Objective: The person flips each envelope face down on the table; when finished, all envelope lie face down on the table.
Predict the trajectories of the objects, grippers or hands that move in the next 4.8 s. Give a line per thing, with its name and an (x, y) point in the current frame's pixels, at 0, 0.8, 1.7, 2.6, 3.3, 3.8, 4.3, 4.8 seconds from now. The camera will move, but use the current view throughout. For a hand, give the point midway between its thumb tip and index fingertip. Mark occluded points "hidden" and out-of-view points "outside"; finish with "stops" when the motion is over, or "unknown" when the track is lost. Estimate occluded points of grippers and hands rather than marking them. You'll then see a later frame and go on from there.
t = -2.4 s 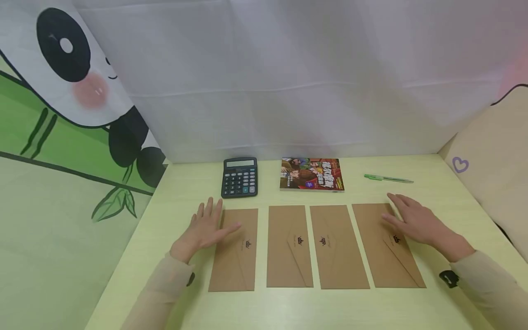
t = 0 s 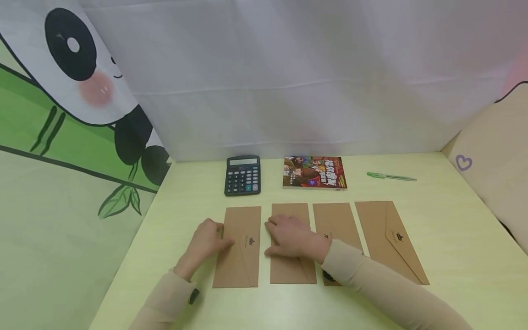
left hand: (221, 234) (222, 236) (223, 235) (220, 236) (215, 233) (214, 228) (217, 223) (220, 220)
right hand: (259, 237) (254, 245) (252, 245) (252, 245) (251, 244) (251, 244) (249, 241) (241, 240)

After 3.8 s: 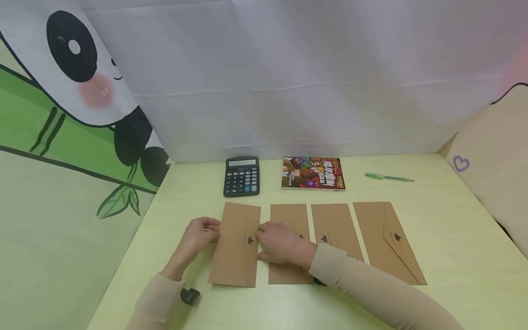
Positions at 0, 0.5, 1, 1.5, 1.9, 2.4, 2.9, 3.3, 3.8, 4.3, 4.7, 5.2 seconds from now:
brown paper envelope: (238, 244) (239, 242) (239, 241) (238, 239) (238, 237) (239, 235) (237, 234) (235, 232) (236, 233) (238, 234) (237, 238) (238, 241)
left hand: (213, 228) (216, 223) (218, 220) (222, 220) (228, 219) (234, 222) (234, 225) (232, 225) (226, 228) (220, 230) (217, 232) (218, 236)
right hand: (250, 245) (247, 242) (239, 240) (232, 240) (231, 236) (229, 228) (229, 223) (231, 221) (238, 225) (245, 230) (247, 234) (248, 249)

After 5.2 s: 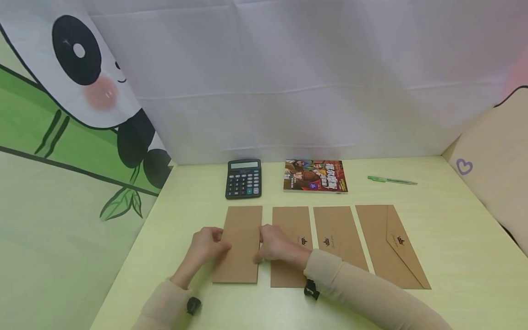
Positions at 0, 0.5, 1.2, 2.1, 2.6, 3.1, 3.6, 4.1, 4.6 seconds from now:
left hand: (220, 238) (222, 241) (220, 237) (255, 239) (264, 238) (269, 238) (263, 247) stops
right hand: (250, 251) (252, 252) (251, 253) (273, 235) (287, 231) (298, 232) stops

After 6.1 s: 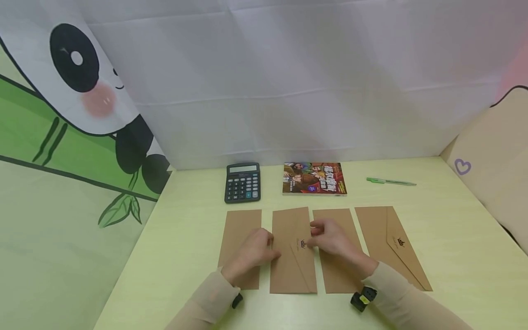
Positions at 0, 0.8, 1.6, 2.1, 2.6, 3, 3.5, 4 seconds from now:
brown paper envelope: (293, 249) (295, 245) (290, 243) (289, 240) (289, 239) (287, 238) (287, 239) (289, 243)
left hand: (267, 251) (281, 236) (284, 227) (282, 222) (282, 222) (274, 224) (266, 221) (263, 228)
right hand: (301, 233) (297, 225) (285, 231) (282, 229) (282, 228) (283, 232) (289, 234) (292, 236)

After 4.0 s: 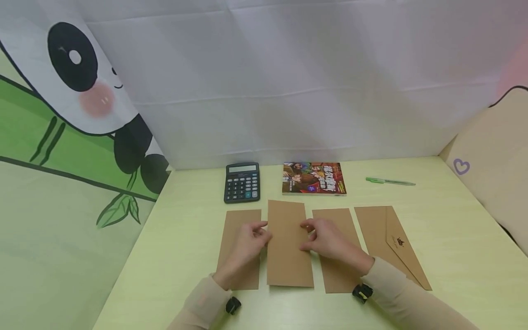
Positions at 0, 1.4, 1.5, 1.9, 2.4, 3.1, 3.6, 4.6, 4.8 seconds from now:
left hand: (263, 228) (267, 246) (267, 245) (266, 248) (268, 244) (280, 237) (296, 236) (307, 251) (307, 252)
right hand: (292, 236) (295, 247) (295, 248) (294, 245) (310, 237) (332, 236) (341, 234) stops

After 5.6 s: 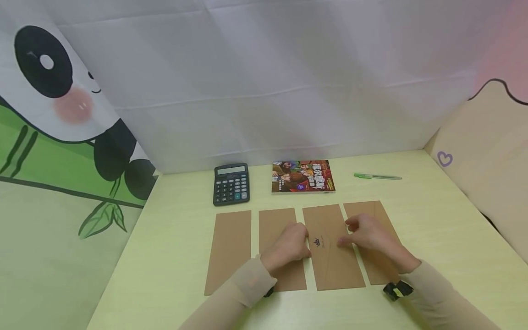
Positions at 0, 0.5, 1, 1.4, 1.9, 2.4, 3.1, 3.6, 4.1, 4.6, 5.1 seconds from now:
left hand: (301, 249) (300, 249) (303, 247) (314, 242) (315, 226) (317, 224) (318, 220) (316, 217) (311, 219) (304, 225) (299, 231)
right hand: (334, 232) (338, 228) (338, 221) (335, 222) (326, 226) (321, 230) (318, 226) (319, 228) (320, 229) (321, 232) (323, 234)

